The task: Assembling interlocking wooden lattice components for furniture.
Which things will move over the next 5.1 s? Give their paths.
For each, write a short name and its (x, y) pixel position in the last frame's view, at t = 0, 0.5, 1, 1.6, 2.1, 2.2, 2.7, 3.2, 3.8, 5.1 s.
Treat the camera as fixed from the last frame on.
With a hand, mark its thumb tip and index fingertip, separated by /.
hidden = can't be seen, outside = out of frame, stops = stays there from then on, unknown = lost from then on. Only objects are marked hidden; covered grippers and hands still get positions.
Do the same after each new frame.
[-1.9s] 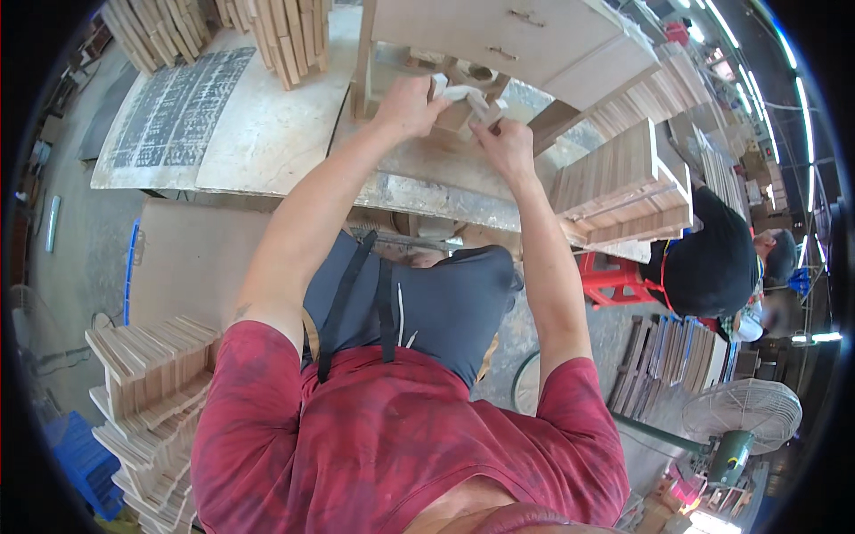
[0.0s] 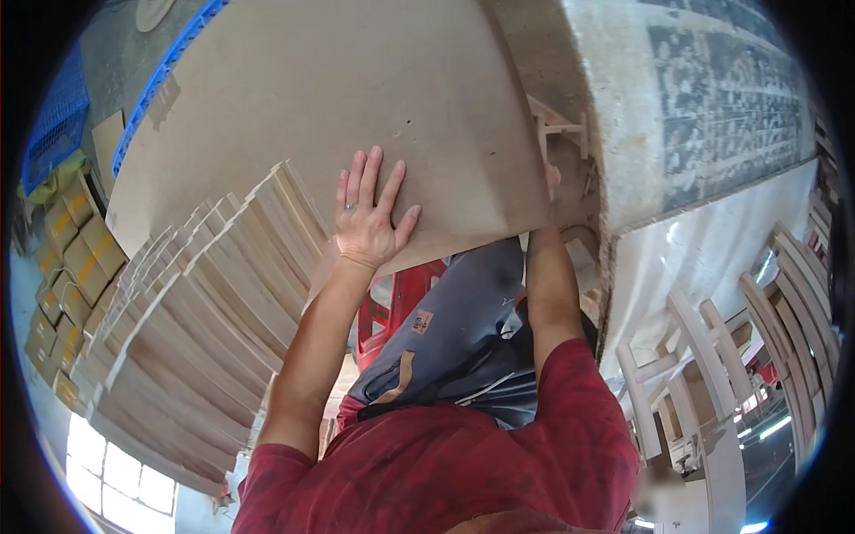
H-shaped wooden frame: (558, 128) (558, 128) (558, 128) (579, 221) (543, 435) (537, 450) (584, 464) (563, 515) (561, 484) (621, 432)
right hand: (525, 156)/(524, 151) (527, 120)/(529, 121) (527, 138)/(531, 143) (553, 225)/(555, 216) (534, 419)/(547, 414) (529, 432)/(542, 427) (545, 466)/(567, 447) (557, 496)/(563, 484) (554, 489)/(555, 482) (599, 512)/(604, 513)

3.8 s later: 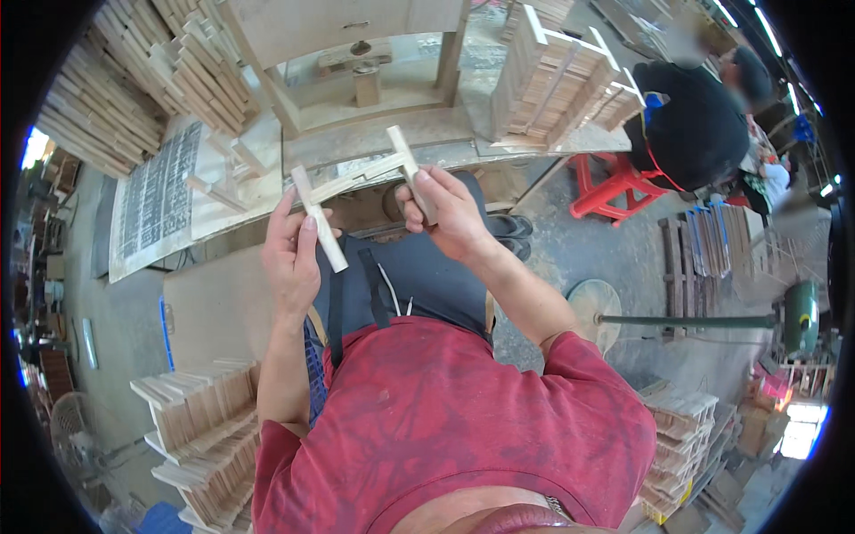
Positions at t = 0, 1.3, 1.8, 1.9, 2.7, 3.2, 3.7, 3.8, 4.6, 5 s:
H-shaped wooden frame: (361, 179) (331, 146) (336, 161) (379, 159) (371, 174) (370, 107) (363, 73) stops
H-shaped wooden frame: hidden (596, 54) (411, 166) (383, 165) (375, 164) (376, 111) (387, 73) (387, 74) (384, 70) (379, 71)
left hand: (308, 218)/(295, 187) (306, 179)/(309, 167) (297, 195)/(276, 176) (333, 201)/(316, 182) (357, 204)/(347, 187) (360, 132)/(346, 129) (365, 82)/(348, 92) (366, 83)/(350, 91) (362, 81)/(348, 90) (357, 82)/(342, 89)
right hand: (422, 172)/(410, 177) (613, 64)/(615, 54) (434, 192)/(431, 191) (409, 186)/(406, 192) (397, 168)/(395, 182) (423, 96)/(396, 114) (418, 59)/(405, 68) (419, 58)/(406, 68) (420, 55)/(401, 71) (413, 55)/(396, 71)

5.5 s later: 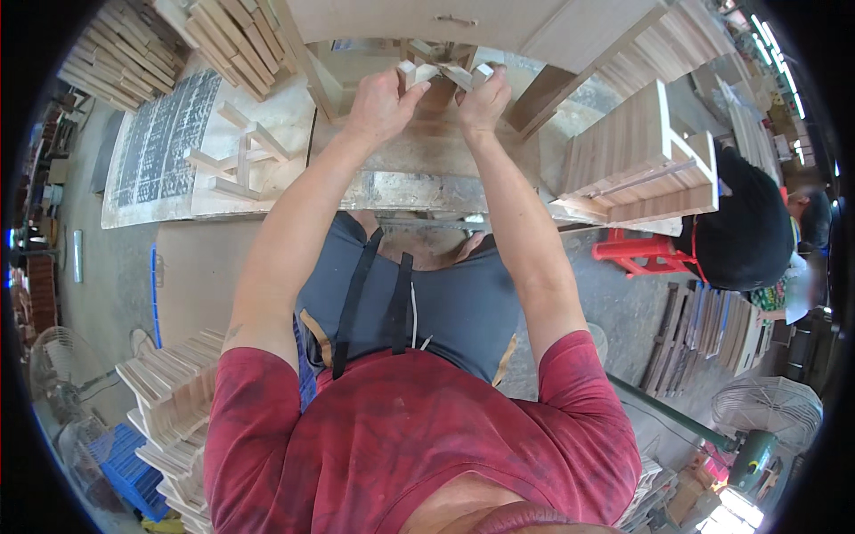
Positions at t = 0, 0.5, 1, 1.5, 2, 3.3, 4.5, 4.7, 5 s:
wooden cross stand: (242, 154) (242, 154) (242, 154) (242, 154) (233, 176) (237, 158) stops
H-shaped wooden frame: (430, 72) (417, 77) (399, 135) (197, 146) (232, 154) (229, 146) stops
H-shaped wooden frame: (457, 75) (439, 81) (425, 139) (211, 143) (242, 148) stops
stack of H-shaped wooden frames: (171, 380) (171, 380) (171, 380) (171, 380) (171, 380) (171, 380) (171, 380) (171, 380) (178, 398)
left hand: (423, 85)/(398, 86) (414, 93)/(399, 93) (398, 138)/(383, 140) (216, 197)/(208, 187) (257, 198)/(236, 185) (257, 178)/(239, 182) (235, 408)/(231, 401) (243, 406)/(245, 397) (235, 407)/(236, 386)
right hand: (498, 65)/(468, 74) (453, 92)/(466, 92) (477, 161)/(464, 147) (275, 118)/(268, 101) (272, 129)/(283, 115) (268, 154)/(277, 123) (635, 173)/(630, 145) (293, 263)/(284, 258) (209, 322)/(225, 316)

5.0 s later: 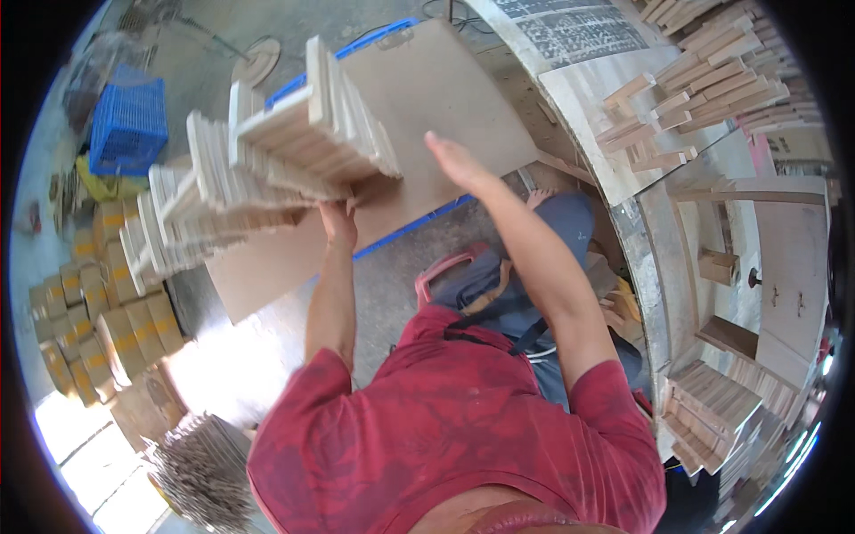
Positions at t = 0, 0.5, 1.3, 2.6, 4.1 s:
stack of H-shaped wooden frames: (318, 133) (357, 108) (444, 86) stops
H-shaped wooden frame: hidden hidden hidden (750, 441) (662, 320)
left hand: (316, 194)/(334, 180) (348, 179)/(372, 169) (404, 154)/(412, 152) (436, 15)/outside (654, 320)/(642, 316)
right hand: (433, 135)/(432, 144) (427, 137)/(418, 148) (512, 143)/(502, 151) (722, 453)/(726, 455) (651, 347)/(654, 333)

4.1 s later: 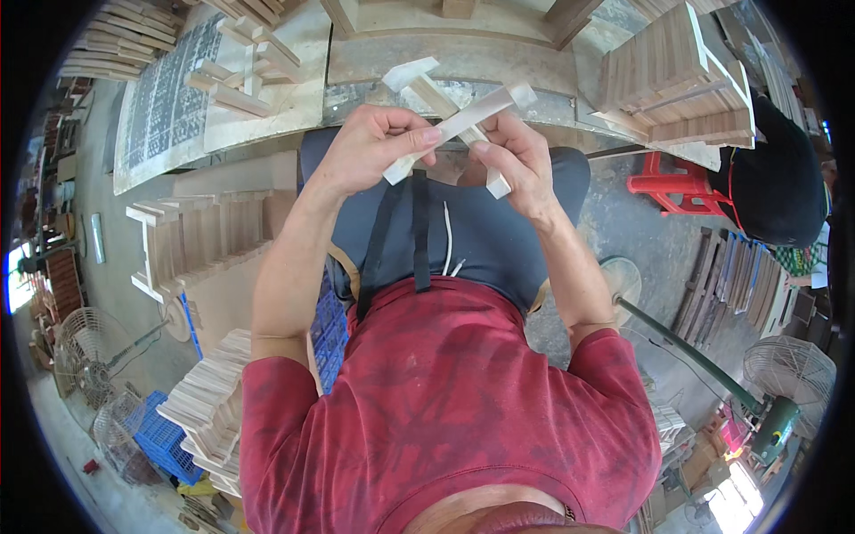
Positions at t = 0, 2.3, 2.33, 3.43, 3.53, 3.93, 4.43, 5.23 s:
wooden cross stand: (243, 73) (243, 73) (243, 73) (259, 88) (256, 91) (263, 84) (264, 81) (260, 73)
H-shaped wooden frame: (247, 60) (247, 60) (247, 60) (258, 75) (254, 79) (258, 74) (256, 74) (254, 65)
H-shaped wooden frame: (452, 117) (471, 2) (469, 8) (255, 57) (246, 67) (246, 66) (250, 65) (253, 54)
H-shaped wooden frame: (457, 125) outside (456, 0) (244, 62) (236, 71) (234, 70) (237, 64) (244, 54)
left hand: (437, 135)/(436, 144) outside (430, 0)/(409, 0) (279, 106)/(233, 98) (287, 101)/(226, 100) (286, 93)/(233, 97) (281, 91)/(245, 95) (275, 99)/(250, 96)
right hand: (480, 148)/(470, 133) outside/(486, 5) (511, 6)/(484, 12) (277, 30)/(298, 34) (268, 48)/(290, 41) (271, 40)/(284, 33) (257, 30)/(276, 30) (279, 82)/(294, 35)

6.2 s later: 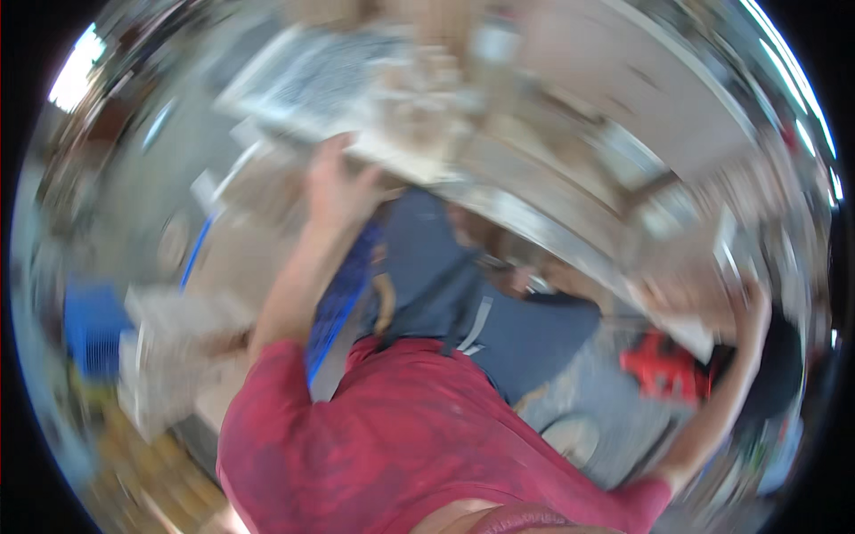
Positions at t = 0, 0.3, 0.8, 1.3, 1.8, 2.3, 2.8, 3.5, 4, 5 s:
H-shaped wooden frame: (753, 255) (754, 240) (542, 223) (533, 230) (524, 226) (532, 224) (548, 199) (587, 136) stops
H-shaped wooden frame: (225, 178) (224, 182) (197, 145) (531, 245) (512, 233) (504, 226) (524, 200) (557, 126) stops
left hand: (373, 165)/(348, 137) (205, 197)/(186, 186) (216, 184)/(216, 174) (505, 254)/(504, 239) (503, 236)/(499, 243) (502, 227)/(494, 238) (515, 195)/(516, 205) (555, 130)/(545, 129) (561, 129)/(547, 124) (554, 125)/(541, 120)
right hand: (736, 289)/(740, 280) (752, 271)/(761, 266) (524, 248)/(531, 245) (529, 261)/(538, 236) (523, 252)/(519, 240) (526, 244)/(519, 251) (559, 214)/(536, 224) (610, 144)/(592, 141) (612, 143)/(590, 137) (583, 143)/(592, 151)

